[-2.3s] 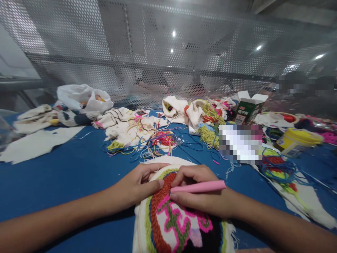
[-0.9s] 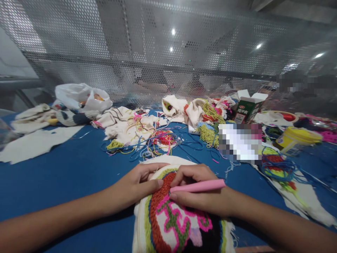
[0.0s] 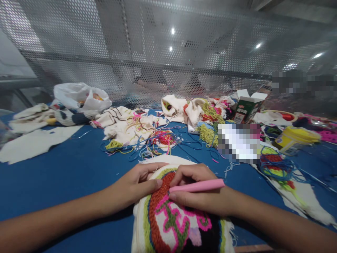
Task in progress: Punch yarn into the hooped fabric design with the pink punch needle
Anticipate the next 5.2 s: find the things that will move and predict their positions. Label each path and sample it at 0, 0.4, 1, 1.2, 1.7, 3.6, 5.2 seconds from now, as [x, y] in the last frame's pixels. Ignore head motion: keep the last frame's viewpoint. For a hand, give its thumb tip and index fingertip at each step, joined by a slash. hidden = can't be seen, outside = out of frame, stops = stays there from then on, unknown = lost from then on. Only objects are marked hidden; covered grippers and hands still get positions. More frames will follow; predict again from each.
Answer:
pink punch needle: [197, 186] [197, 186] [207, 182] [211, 178] [213, 191] [191, 210] [192, 207]
embroidery hoop with fabric design: [181, 216] [180, 217] [180, 214] [181, 214] [180, 214] hidden [167, 198]
right hand: [171, 197]/[174, 196] [171, 197]/[174, 196] [177, 189]/[185, 189] [180, 183]/[189, 187] [179, 191]/[191, 197] [170, 202]/[178, 209] [172, 199]/[179, 205]

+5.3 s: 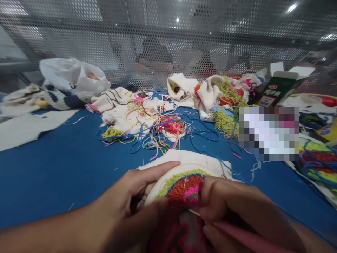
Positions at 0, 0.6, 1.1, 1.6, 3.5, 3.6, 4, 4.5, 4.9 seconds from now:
pink punch needle: [240, 235] [251, 231] [241, 233] [288, 228] hidden hidden [240, 238] [260, 241] [240, 241]
left hand: [176, 199]/[192, 165] [175, 199]/[188, 167] [179, 197]/[190, 170] [173, 199]/[182, 167] [174, 196]/[181, 165] [173, 197]/[180, 165] [175, 196]/[184, 167] [173, 198]/[183, 167] [175, 193]/[183, 164]
right hand: [198, 219]/[212, 231] [211, 213]/[231, 228] [195, 216]/[209, 226] [208, 196]/[237, 217] unknown

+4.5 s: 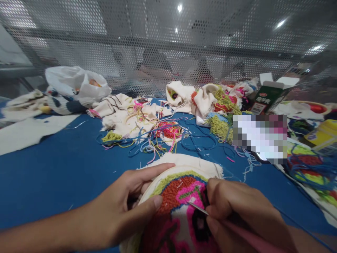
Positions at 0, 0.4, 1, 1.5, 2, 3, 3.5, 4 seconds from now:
pink punch needle: [243, 233] [227, 235] [237, 221] [235, 220] [236, 222] stops
left hand: [168, 196]/[178, 169] [169, 193]/[179, 166] [171, 191]/[177, 163] [168, 188]/[176, 164] stops
right hand: [207, 205]/[228, 228] [195, 212]/[204, 224] [196, 206]/[194, 207] [193, 206]/[196, 209] [195, 206]/[198, 213] [196, 208]/[198, 214] [196, 205]/[196, 211] [197, 208]/[197, 213]

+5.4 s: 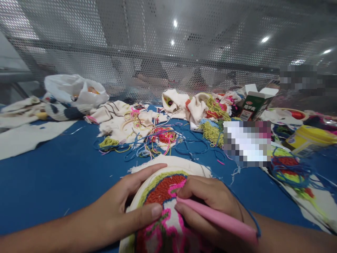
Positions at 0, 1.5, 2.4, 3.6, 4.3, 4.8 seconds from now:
pink punch needle: [215, 216] [226, 222] [253, 214] [232, 221] [248, 220] [212, 228]
left hand: [162, 201]/[167, 166] [162, 200]/[168, 170] [159, 208]/[169, 167] [156, 216]/[165, 169] [153, 217]/[161, 169] [151, 218]/[159, 170]
right hand: [179, 205]/[184, 212] [181, 206]/[191, 214] [202, 193]/[219, 208] [195, 201]/[207, 218] [207, 198]/[228, 218] [185, 206]/[198, 220]

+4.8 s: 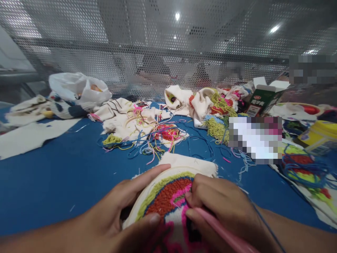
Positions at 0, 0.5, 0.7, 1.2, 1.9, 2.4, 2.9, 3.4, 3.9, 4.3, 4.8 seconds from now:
pink punch needle: [221, 231] [269, 226] [243, 234] [274, 198] [242, 229] [272, 213] [221, 229] [221, 226] [230, 225] [266, 218] [268, 203]
left hand: [156, 217]/[164, 168] [155, 218]/[162, 169] [158, 217]/[165, 169] [156, 214]/[164, 168] [155, 213]/[163, 169] [155, 213]/[162, 169] [157, 211]/[164, 169] [159, 208]/[168, 165] [162, 203]/[170, 164] stops
right hand: [192, 207]/[206, 222] [214, 196]/[238, 219] [199, 203]/[213, 226] [217, 184]/[240, 206] [190, 205]/[206, 224] [206, 186]/[227, 212] [185, 211]/[195, 212] [191, 210]/[199, 222] [189, 202]/[200, 213] [202, 193]/[218, 210] [207, 188]/[224, 201]

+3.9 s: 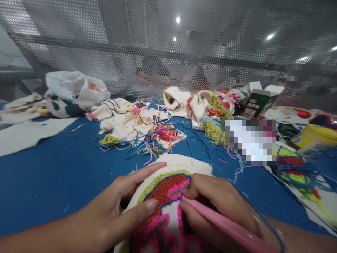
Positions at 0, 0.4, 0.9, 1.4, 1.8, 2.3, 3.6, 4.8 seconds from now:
pink punch needle: [224, 224] [255, 216] [257, 202] [254, 205] [252, 200] [214, 227] [211, 215] [212, 213]
embroidery hoop with fabric design: [176, 216] [176, 216] [176, 216] [176, 215] [175, 215] [172, 216] [177, 233] [178, 234]
left hand: [158, 203]/[167, 165] [157, 202]/[167, 166] [158, 202]/[167, 166] [157, 202]/[166, 166] [157, 202]/[166, 167] [157, 199]/[165, 165] [203, 166]/[214, 158] [196, 134]/[190, 134]
right hand: [185, 202]/[195, 213] [197, 193]/[212, 209] [202, 187]/[218, 201] [199, 189]/[214, 205] [200, 187]/[217, 202] [179, 211]/[191, 217] [183, 224]/[179, 210] [201, 154]/[198, 160]

